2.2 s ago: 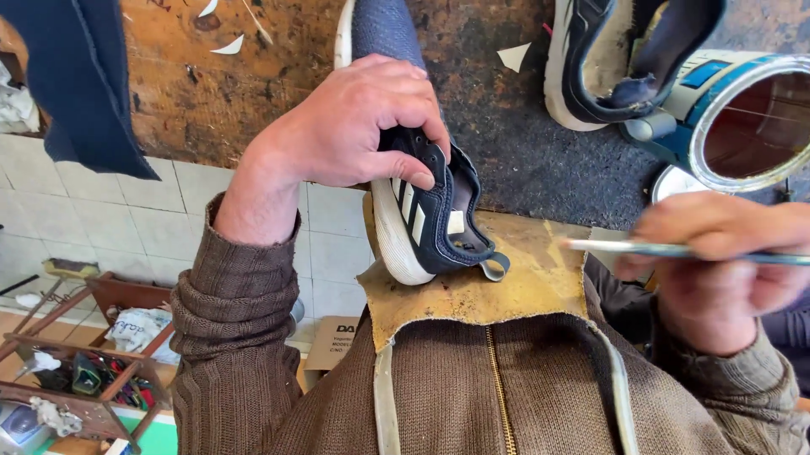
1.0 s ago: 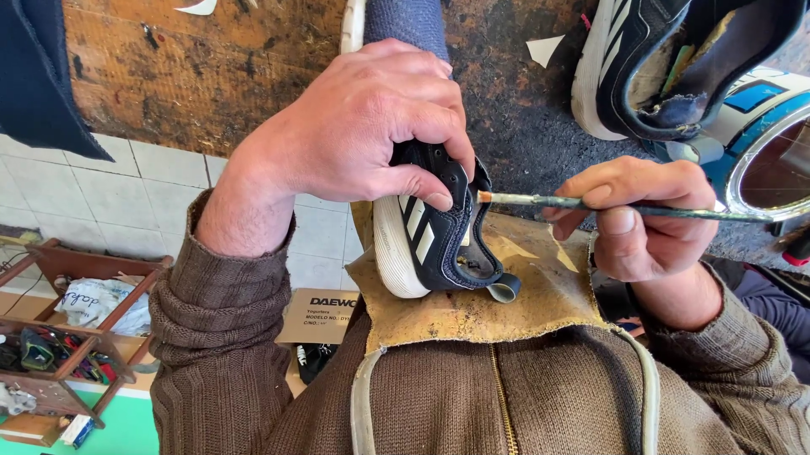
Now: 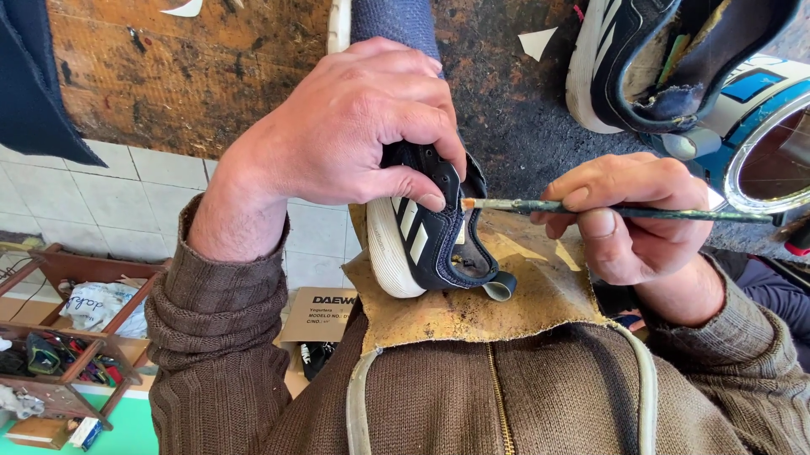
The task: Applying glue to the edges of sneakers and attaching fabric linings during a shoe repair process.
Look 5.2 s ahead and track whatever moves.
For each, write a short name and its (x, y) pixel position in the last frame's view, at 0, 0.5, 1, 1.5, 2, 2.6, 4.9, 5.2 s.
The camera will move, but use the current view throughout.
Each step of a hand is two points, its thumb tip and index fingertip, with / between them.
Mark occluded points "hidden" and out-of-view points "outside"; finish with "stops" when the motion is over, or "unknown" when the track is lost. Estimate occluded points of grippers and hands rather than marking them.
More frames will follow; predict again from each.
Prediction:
navy sneaker with white stripes: (418, 159) (416, 159) (418, 157) (419, 156) (419, 155) (417, 156) (451, 159) (459, 164)
thin green-handled glue brush: (618, 211) (617, 209) (622, 220) (611, 224) (604, 230) (590, 252) outside outside
left hand: (451, 213)/(458, 168) (451, 214)/(456, 168) (453, 213)/(457, 168) (455, 213)/(457, 170) (457, 212)/(459, 168) (456, 211)/(457, 167) (473, 203)/(482, 169) (466, 211)/(476, 173)
right hand: (591, 208)/(579, 199) (583, 198)/(568, 202) (607, 215)/(591, 212) (598, 227)/(579, 218) (590, 234)/(570, 226) (569, 252)/(555, 244) outside outside

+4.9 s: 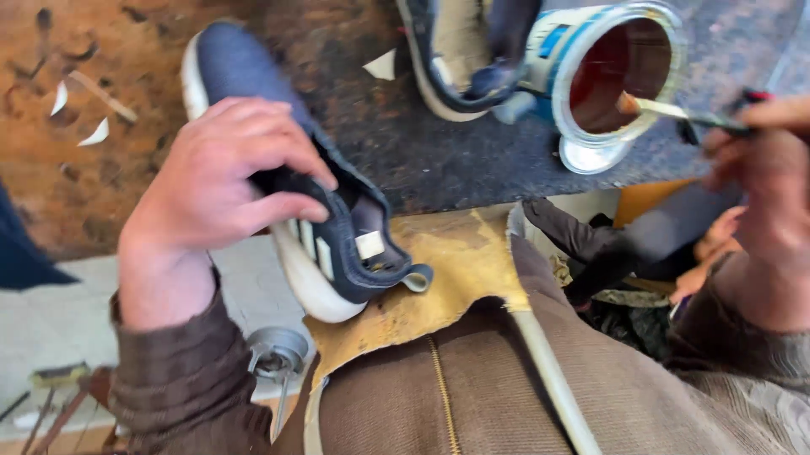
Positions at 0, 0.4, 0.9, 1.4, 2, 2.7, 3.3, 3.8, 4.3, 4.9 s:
navy sneaker with white stripes: (297, 183) (312, 185) (312, 186) (289, 178) (275, 182) stops
thin green-handled glue brush: (702, 119) (711, 78) (691, 76) (588, 154) (450, 259) (440, 255) (444, 266) (438, 278) (435, 275) (433, 243)
left hand: (331, 214)/(333, 183) (335, 222)/(333, 188) (338, 219)/(335, 187) (339, 212)/(327, 175) (320, 216)/(314, 178) stops
right hand: (768, 169)/(731, 147) (679, 59)/(686, 70) (663, 56)/(676, 67) (765, 220)/(712, 224) (441, 268)/(434, 255) (425, 260)/(424, 250) (426, 265)/(424, 255) (417, 284)/(411, 265) (417, 271)/(415, 260) (412, 240)/(414, 233)

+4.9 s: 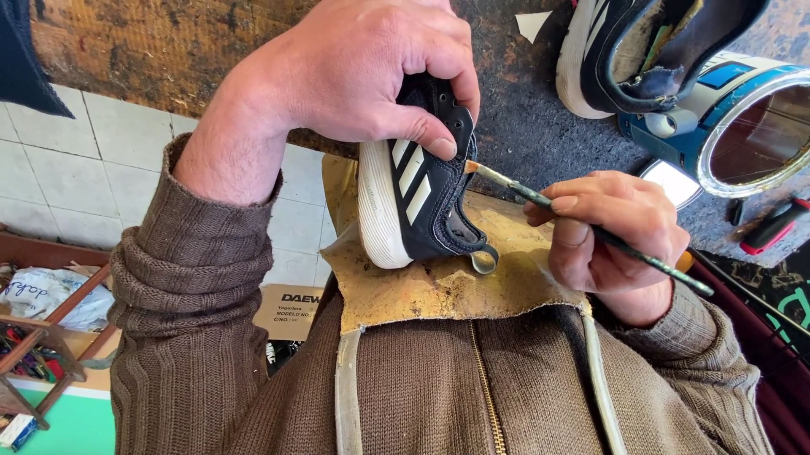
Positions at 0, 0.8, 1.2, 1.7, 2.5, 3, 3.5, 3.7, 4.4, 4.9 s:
navy sneaker with white stripes: (425, 97) (425, 96) (426, 96) (426, 96) (427, 96) (430, 99) (430, 99) (434, 104) (371, 90) (330, 145)
thin green-handled glue brush: (590, 229) (569, 251) (572, 253) (580, 261) (592, 259) (579, 245) (647, 216) (644, 221) (630, 252) (653, 256)
left hand: (455, 158)/(463, 115) (455, 156)/(463, 117) (457, 157)/(465, 115) (458, 156)/(466, 114) (459, 159)/(466, 117) (466, 160)/(465, 115) (466, 164)/(468, 119) (479, 163)/(503, 87) (413, 256)/(338, 158) (344, 253)/(277, 227)
right hand: (568, 217)/(564, 211) (546, 245)/(537, 235) (548, 247)/(537, 236) (549, 254)/(539, 244) (564, 254)/(553, 241) (572, 233)/(555, 226) (639, 209)/(609, 195) (666, 241)/(645, 212) (639, 260)/(616, 233) (655, 259)/(635, 240)

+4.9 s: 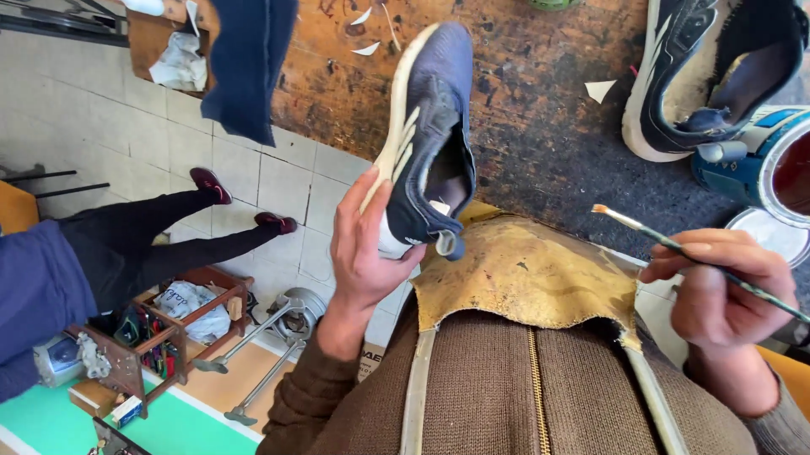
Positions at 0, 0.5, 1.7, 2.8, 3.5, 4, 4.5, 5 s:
navy sneaker with white stripes: (428, 142) (463, 135) (466, 187) (494, 169) stops
thin green-handled glue brush: (702, 263) outside outside hidden (619, 253) (619, 252) (614, 242) (633, 228)
left hand: (423, 227)/(385, 186) (391, 219)/(415, 193) (412, 230)/(403, 210) (426, 181)/(452, 185) (421, 179)/(452, 179) (422, 181)/(452, 179) (422, 184)/(455, 184) (423, 185)/(455, 187)
right hand: (702, 264)/(685, 250) outside outside outside/(773, 327) (590, 258)/(581, 249) (592, 255)/(581, 245) (580, 241)/(568, 232) (593, 225)/(584, 217)

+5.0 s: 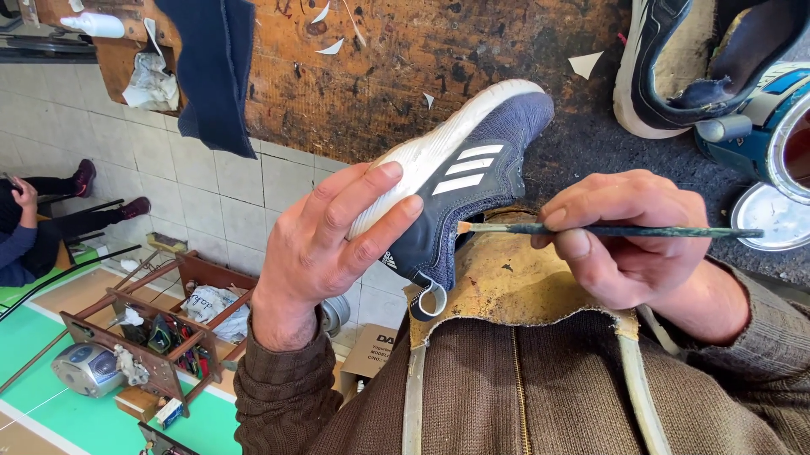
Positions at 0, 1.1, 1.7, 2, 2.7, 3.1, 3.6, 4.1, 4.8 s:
navy sneaker with white stripes: (453, 177) (459, 177) (459, 177) (457, 176) (458, 173) (457, 174) (458, 174) (436, 184) (449, 183)
thin green-handled glue brush: (610, 230) (605, 237) (617, 242) (629, 257) (600, 255) (616, 256) (607, 251) outside outside
left hand: (385, 197)/(413, 201) (392, 198)/(415, 203) (392, 196)/(416, 204) (392, 198)/(415, 202) (390, 201)/(415, 200) (390, 196)/(415, 200) (392, 197)/(415, 200) (366, 209)/(391, 200) (386, 213)/(402, 193)
right hand: (567, 230)/(557, 220) (555, 233)/(547, 228) (565, 237)/(554, 236) (581, 264)/(566, 256) (588, 262)/(560, 246) (592, 255)/(568, 244) (580, 245)/(551, 237) outside outside

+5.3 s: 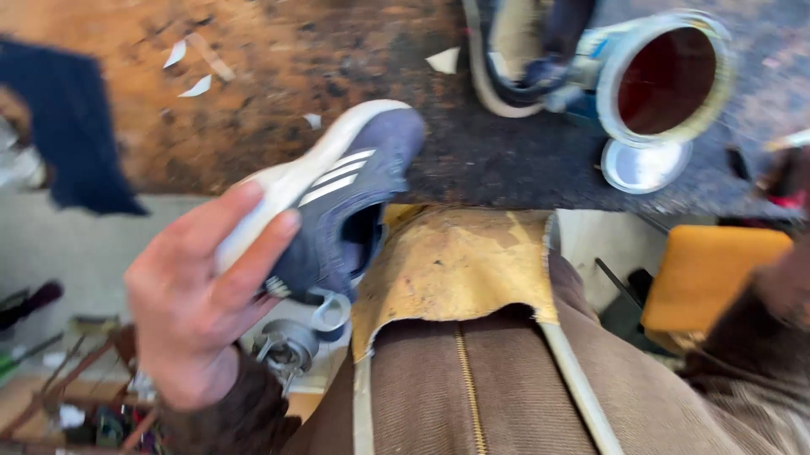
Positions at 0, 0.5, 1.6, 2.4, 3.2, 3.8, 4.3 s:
navy sneaker with white stripes: (327, 196) (294, 206) (284, 209) (291, 204) (300, 202) (305, 199) (310, 196)
thin green-handled glue brush: (795, 140) (589, 264) (439, 236) (447, 229) (443, 204) (459, 206) (583, 242)
left hand: (285, 242)/(287, 221) (252, 225)/(262, 213) (238, 236)/(254, 215) (243, 229)/(264, 219) (254, 232)/(265, 218) (271, 239)/(266, 219) (288, 239)/(254, 207)
right hand: (801, 99)/(783, 117) (600, 270)/(579, 268) (428, 247)/(410, 238) (430, 237)/(411, 228) (418, 207)/(403, 203) (440, 208)/(420, 199) (584, 239)/(568, 246)

